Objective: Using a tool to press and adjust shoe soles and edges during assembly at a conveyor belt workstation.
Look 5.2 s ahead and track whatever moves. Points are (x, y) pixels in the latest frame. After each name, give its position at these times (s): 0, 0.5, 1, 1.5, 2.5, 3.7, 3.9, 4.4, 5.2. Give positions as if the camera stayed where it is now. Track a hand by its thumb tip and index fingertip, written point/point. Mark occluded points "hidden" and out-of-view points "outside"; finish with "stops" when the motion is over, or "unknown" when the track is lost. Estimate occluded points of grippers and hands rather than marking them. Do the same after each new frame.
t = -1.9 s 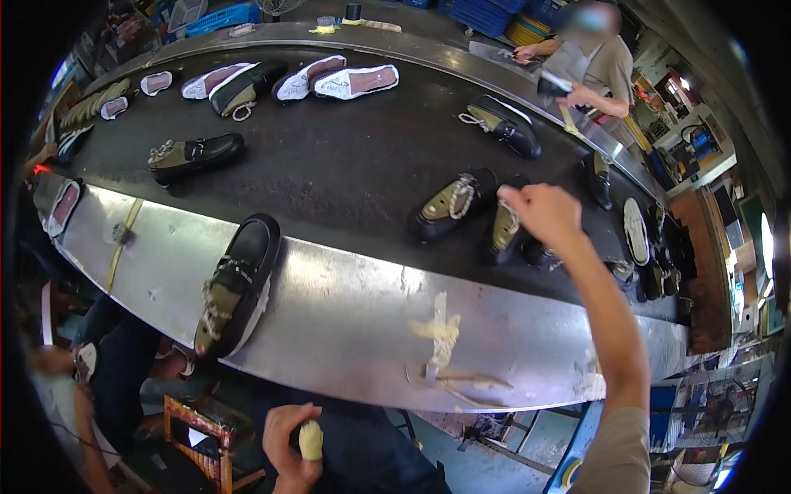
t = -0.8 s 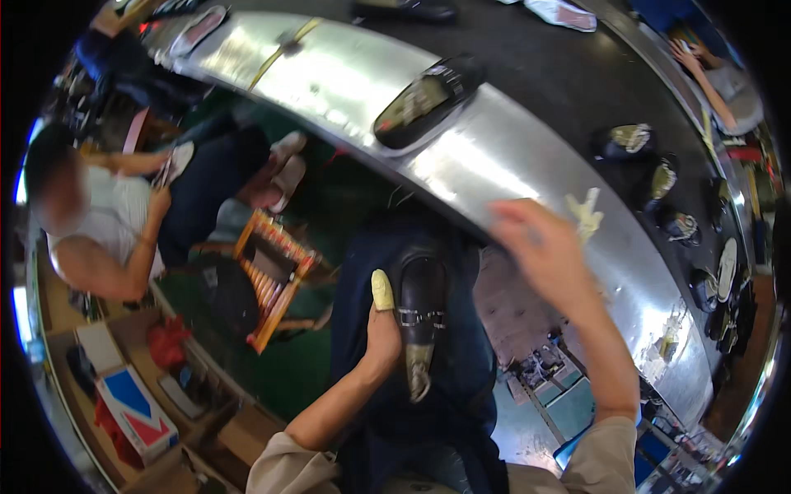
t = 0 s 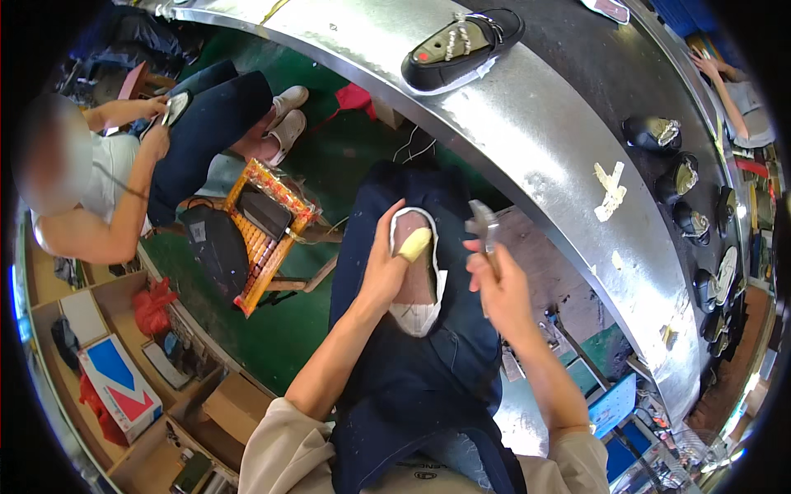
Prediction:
black loafer on green last, pink insole: (414, 269) (428, 282) (429, 285) (410, 279) (408, 277) (442, 296) (430, 315) (425, 314) (409, 292)
metal lasting pliers: (487, 237) (469, 229) (457, 271) (435, 260) (432, 255) (470, 245) (425, 253) (416, 254) (504, 252)
left hand: (418, 238)/(402, 201) (408, 250)/(415, 225) (421, 269)/(421, 226) (393, 241)/(405, 205) (401, 243)/(404, 208) (452, 391)/(428, 273) (457, 360)/(423, 303) (411, 343)/(392, 313) (358, 264)/(406, 258)
right hand: (469, 259)/(468, 248) (455, 249)/(463, 241) (453, 296)/(460, 299) (429, 275)/(442, 272) (427, 266)/(440, 270) (451, 263)/(442, 250) (445, 272)/(414, 272) (417, 278)/(411, 283) (511, 254)/(486, 251)

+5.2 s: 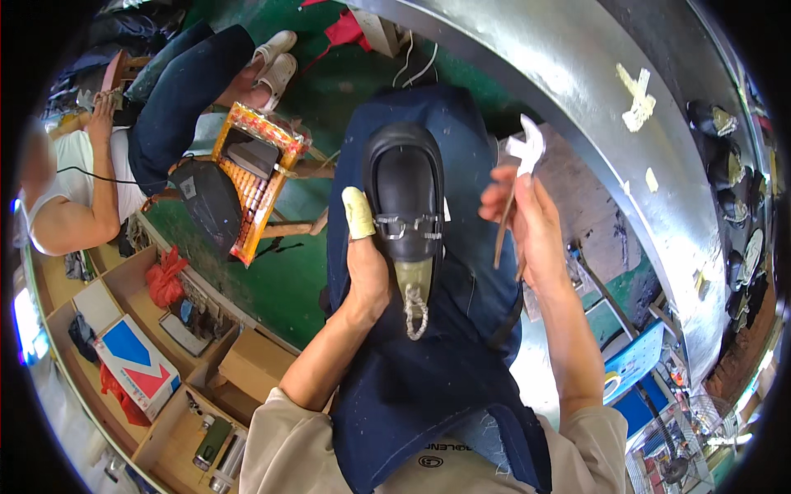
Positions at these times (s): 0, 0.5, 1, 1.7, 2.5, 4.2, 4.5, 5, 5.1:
black loafer on green last, pink insole: (407, 222) (419, 200) (437, 199) (416, 200) (439, 198) (403, 218) (378, 216) (346, 213) (343, 207)
metal lasting pliers: (519, 173) (460, 221) (451, 231) (419, 243) (459, 247) (396, 173) (442, 146) (447, 147) (429, 148)
left hand: (347, 195)/(405, 185) (406, 182)/(393, 142) (404, 234)/(406, 205) (375, 204)/(419, 200) (427, 241)/(404, 214) (405, 205)/(383, 166) (372, 224)/(360, 176) (261, 209)/(277, 184) (298, 165)/(318, 149)
right hand: (528, 175)/(497, 173) (474, 238)/(474, 221) (496, 236)/(489, 229) (423, 256)/(436, 247) (466, 267)/(492, 270) (405, 189)/(420, 177) (437, 166)/(447, 169) (420, 163)/(425, 165) (436, 172)/(440, 170)

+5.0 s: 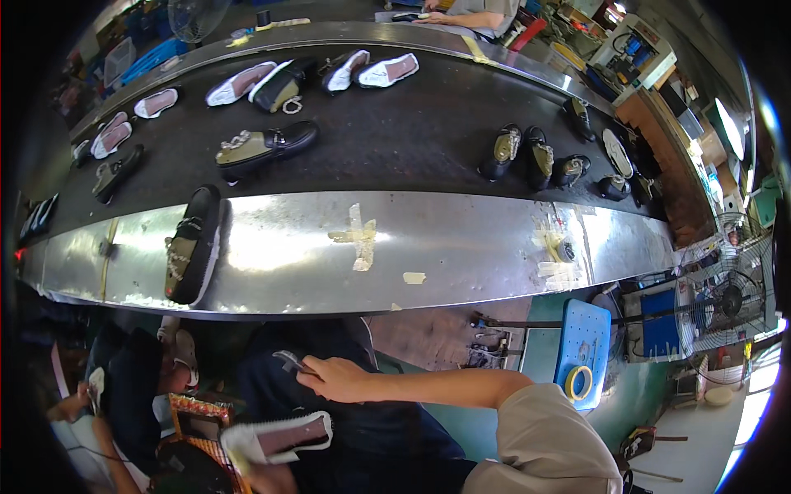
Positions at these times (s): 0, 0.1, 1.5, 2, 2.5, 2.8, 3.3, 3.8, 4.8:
black loafer on green last, pink insole: (279, 440) (272, 441) (271, 441) (269, 438) (282, 431) (275, 440) (254, 401) (426, 132) (335, 226)
black loafer on green last with red dot: (194, 245) (194, 245) (194, 245) (194, 245) (194, 245) (194, 245) (194, 245) (188, 274) (302, 419)
metal lasting pliers: (293, 363) (281, 375) (339, 413) (327, 405) (341, 420) (300, 399) hidden hidden (337, 417)
left hand: (225, 466)/(224, 445) (226, 427)/(231, 408) (335, 418)/(275, 409) (347, 428)/(277, 403) (312, 412)/(293, 396) (319, 402)/(283, 391) (265, 373)/(276, 340) (204, 303)/(172, 291) (293, 403)/(276, 377)
right hand: (284, 387)/(291, 383) (295, 387)/(300, 381) (348, 423)/(345, 407) (336, 416)/(346, 404) (330, 418)/(343, 426) (312, 399)/(320, 383) (364, 400)/(342, 387) (441, 151)/(461, 142) (329, 416)/(321, 417)

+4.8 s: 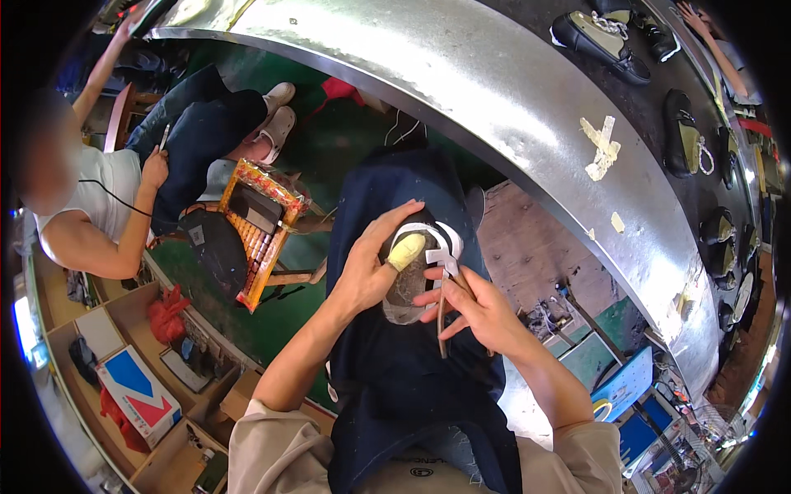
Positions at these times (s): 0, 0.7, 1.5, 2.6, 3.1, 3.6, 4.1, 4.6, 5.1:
black loafer on green last with red dot: (418, 266) (396, 265) (403, 266) (400, 273) (405, 268) (415, 264) (418, 265) (409, 265) (407, 284)
metal lasting pliers: (447, 287) (426, 264) (436, 262) (412, 310) (412, 312) (435, 284) (427, 249) (435, 220) (438, 257)
left hand: (414, 243)/(416, 207) (391, 230)/(399, 204) (396, 240)/(393, 197) (389, 265)/(417, 273) (398, 267)/(421, 276) (411, 301)/(386, 264) (400, 265)/(387, 235) (412, 269)/(380, 217) (452, 323)/(401, 254)
right hand: (444, 282)/(427, 275) (420, 281)/(433, 280) (446, 278)/(458, 276) (410, 323)/(429, 322) (427, 325)/(443, 316) (443, 306)/(461, 297) (437, 268)/(457, 259) (434, 251)/(445, 235) (418, 298)/(416, 261)

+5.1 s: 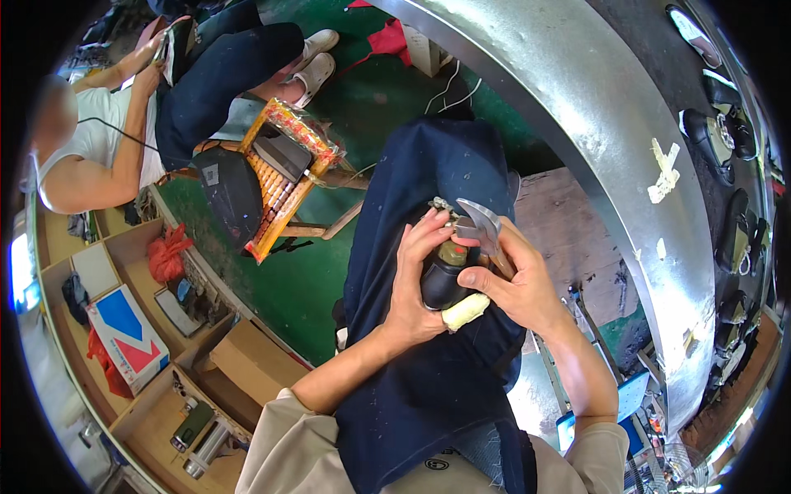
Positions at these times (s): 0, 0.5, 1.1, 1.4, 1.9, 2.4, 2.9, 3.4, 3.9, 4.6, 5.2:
black loafer on green last with red dot: (447, 262) (440, 259) (458, 246) (459, 249) (450, 236) (445, 243) (458, 246) (453, 247) (440, 244) (682, 55) (695, 31)
metal lasting pliers: (487, 240) (501, 278) (491, 282) (468, 258) (454, 251) (451, 294) (457, 256) (476, 252) (581, 144) (640, 121) (640, 121)
black buckled loafer on green last: (721, 89) (721, 89) (721, 89) (721, 89) (721, 89) (721, 89) (721, 89) (721, 89) (721, 89) (721, 89) (733, 139)
left hand: (482, 310)/(446, 228) (410, 224)/(461, 240) (426, 206)/(441, 200) (429, 220)/(437, 199) (431, 239)/(417, 192) (429, 244)/(410, 199) (456, 285)/(417, 200) (439, 228)/(428, 199) (429, 221)/(421, 199) (535, 87)/(546, 42) (539, 78)/(553, 60)
right hand: (458, 280)/(461, 239) (492, 288)/(481, 280) (496, 288)/(486, 293) (481, 278)/(493, 273) (453, 272)/(471, 270) (461, 304)/(478, 300) (463, 277)/(482, 271) (474, 266)/(484, 271) (564, 172)/(580, 163) (674, 63)/(672, 71) unknown

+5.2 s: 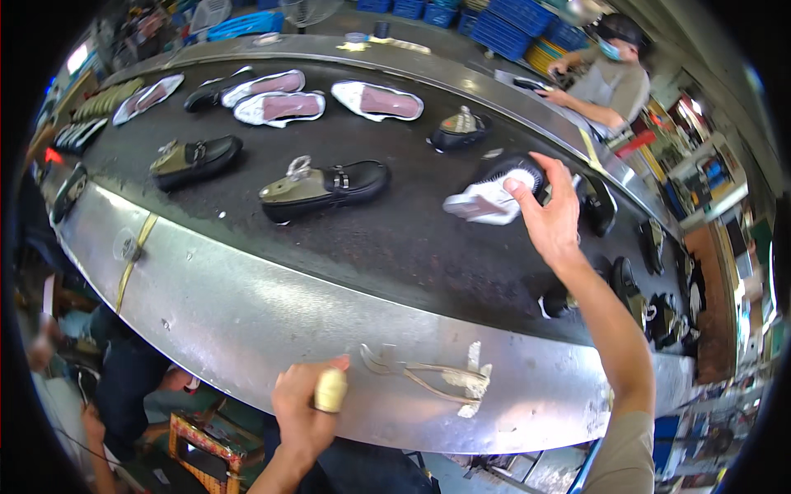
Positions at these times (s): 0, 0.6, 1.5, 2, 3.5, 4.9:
metal lasting pliers: (418, 374) (418, 374) (418, 374) (435, 348) outside (454, 414)
black loafer on green last, white lining: (497, 193) (253, 335) (265, 384) stops
black buckled loafer on green last: (562, 203) (567, 195) outside (340, 486) outside (373, 492)
left hand: (332, 383)/(335, 354) (274, 391)/(222, 358) (274, 478)/(304, 460) (278, 464)/(327, 455) (325, 486)/(306, 460) outside/(359, 489)
right hand: (507, 187)/(519, 165) (553, 202)/(581, 214) outside (458, 363)/(460, 335) outside (384, 477)/(372, 481)

